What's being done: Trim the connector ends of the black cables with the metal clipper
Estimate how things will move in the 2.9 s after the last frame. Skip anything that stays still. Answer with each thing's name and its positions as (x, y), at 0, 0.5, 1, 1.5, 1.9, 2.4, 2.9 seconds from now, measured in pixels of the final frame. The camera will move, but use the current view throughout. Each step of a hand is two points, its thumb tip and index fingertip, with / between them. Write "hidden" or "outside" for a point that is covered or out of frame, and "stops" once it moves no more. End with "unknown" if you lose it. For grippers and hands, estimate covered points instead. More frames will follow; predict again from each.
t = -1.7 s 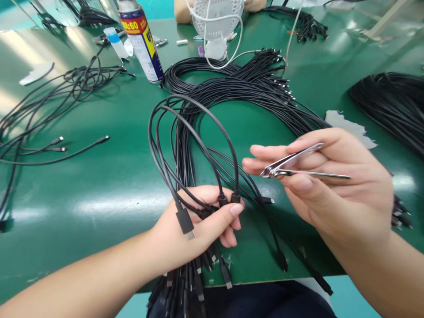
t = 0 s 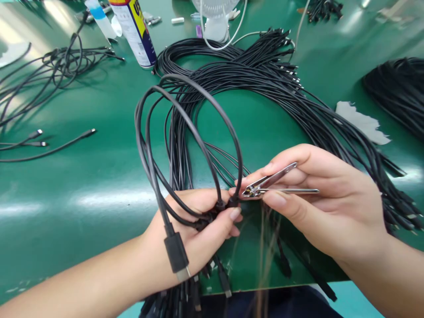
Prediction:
metal nail clipper: (270, 185) (281, 180) (288, 182) (259, 194) stops
small bunch of looped black USB cables: (187, 203) (184, 198) (180, 197) (185, 195) stops
left hand: (242, 208)/(248, 210) (248, 213)/(247, 222) (262, 248)/(228, 227) (245, 220)/(214, 223) (242, 217)/(214, 224) (241, 218)/(213, 225) (245, 219)/(214, 223)
right hand: (255, 195)/(269, 180) (274, 189)/(276, 172) (272, 198)/(283, 173) (242, 214)/(259, 194) (244, 214)/(254, 190) (245, 216)/(257, 195) (247, 210)/(261, 197)

